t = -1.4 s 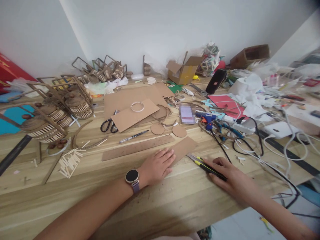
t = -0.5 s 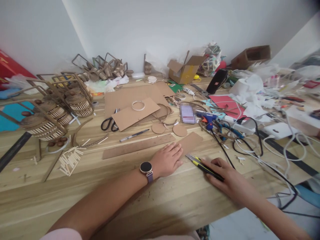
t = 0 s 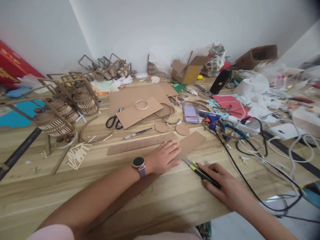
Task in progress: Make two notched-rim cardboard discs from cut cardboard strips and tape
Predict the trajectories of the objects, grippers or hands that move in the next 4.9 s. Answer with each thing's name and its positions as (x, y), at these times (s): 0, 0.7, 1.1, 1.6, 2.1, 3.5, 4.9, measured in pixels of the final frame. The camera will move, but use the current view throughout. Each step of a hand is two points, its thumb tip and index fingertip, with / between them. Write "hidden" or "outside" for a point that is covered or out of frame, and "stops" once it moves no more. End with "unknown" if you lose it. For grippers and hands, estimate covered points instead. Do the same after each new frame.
yellow and black utility knife: (202, 173) (199, 173) (192, 182) (192, 174) (189, 185) (170, 201) (152, 224)
left hand: (179, 165)/(180, 151) (163, 178)/(168, 163) (163, 179)/(168, 163) (169, 172)/(172, 157) (170, 173)/(172, 157) (149, 178)/(156, 164) (150, 184)/(156, 164)
right hand: (204, 179)/(195, 166) (202, 178)/(193, 166) (197, 187)/(185, 172) (195, 180)/(185, 167) (192, 189)/(181, 174) (175, 206)/(163, 190) (167, 223)/(149, 212)

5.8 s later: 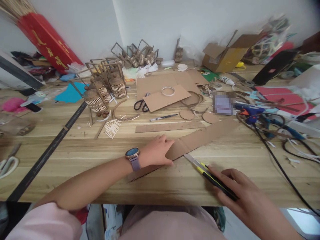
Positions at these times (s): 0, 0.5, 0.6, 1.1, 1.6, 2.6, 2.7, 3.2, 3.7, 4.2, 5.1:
yellow and black utility knife: (212, 178) (215, 175) (216, 175) (202, 174) (186, 183) (157, 193) (156, 193) (152, 193) (151, 194) (150, 198) (147, 195)
left hand: (173, 165)/(173, 146) (173, 164)/(172, 145) (173, 164)/(172, 145) (174, 164)/(172, 145) (154, 163)/(161, 155) stops
right hand: (215, 185)/(205, 168) (218, 183)/(208, 167) (218, 182)/(208, 166) (204, 178)/(196, 163) (191, 187)/(182, 171) (172, 197)/(159, 183) (171, 197)/(158, 184) (168, 194)/(156, 184) (167, 196)/(155, 185) (165, 198)/(154, 187) (163, 196)/(152, 186)

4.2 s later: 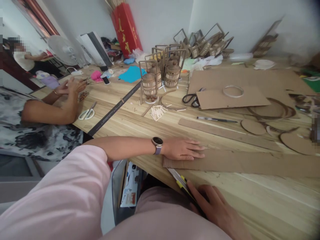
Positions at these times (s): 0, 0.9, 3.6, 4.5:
yellow and black utility knife: (185, 189) (183, 184) (240, 198) (236, 172)
wide cardboard strip with printed back: (240, 162) (237, 161) (237, 129) (252, 122)
narrow cardboard strip: hidden hidden (256, 152) (219, 109)
left hand: (192, 159)/(202, 156) (191, 159)/(202, 157) (202, 156)/(204, 148) (214, 126)/(213, 123)
right hand: (194, 198)/(184, 182) (193, 195)/(182, 179) (290, 147)/(272, 152) (244, 182)/(234, 167)

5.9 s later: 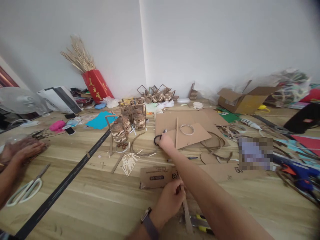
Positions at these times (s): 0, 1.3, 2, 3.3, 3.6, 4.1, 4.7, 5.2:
narrow cardboard strip: (179, 163) (181, 167) (182, 168) (191, 173) (190, 170) (190, 170) (193, 171) (193, 173)
black scissors: (161, 139) (209, 206) (245, 239) outside outside stops
left hand: (183, 192)/(190, 191) (191, 188)/(179, 168) (204, 194)/(198, 201) (223, 204)/(216, 213) (225, 205)/(217, 216) (226, 207)/(217, 219) (231, 216)/(222, 226) (231, 217)/(222, 227)
right hand: (155, 139)/(158, 138) (191, 203)/(193, 199) outside/(222, 214) outside outside outside outside outside

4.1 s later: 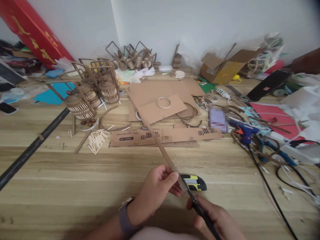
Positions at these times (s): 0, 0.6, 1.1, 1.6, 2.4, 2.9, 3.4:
narrow cardboard strip: (158, 141) (161, 141) (162, 143) (163, 146) (166, 147) stops
black scissors: (197, 204) (195, 205) (195, 204) (196, 206) (194, 204) (192, 202) (190, 200)
left hand: (184, 171)/(177, 178) (187, 176)/(180, 183) (188, 177)/(180, 183) (190, 181)/(182, 187) (184, 170)/(177, 183) stops
right hand: (191, 218)/(187, 215) (189, 209)/(183, 210) (190, 212)/(189, 218) (192, 209)/(179, 209) (195, 211)/(179, 208) unknown

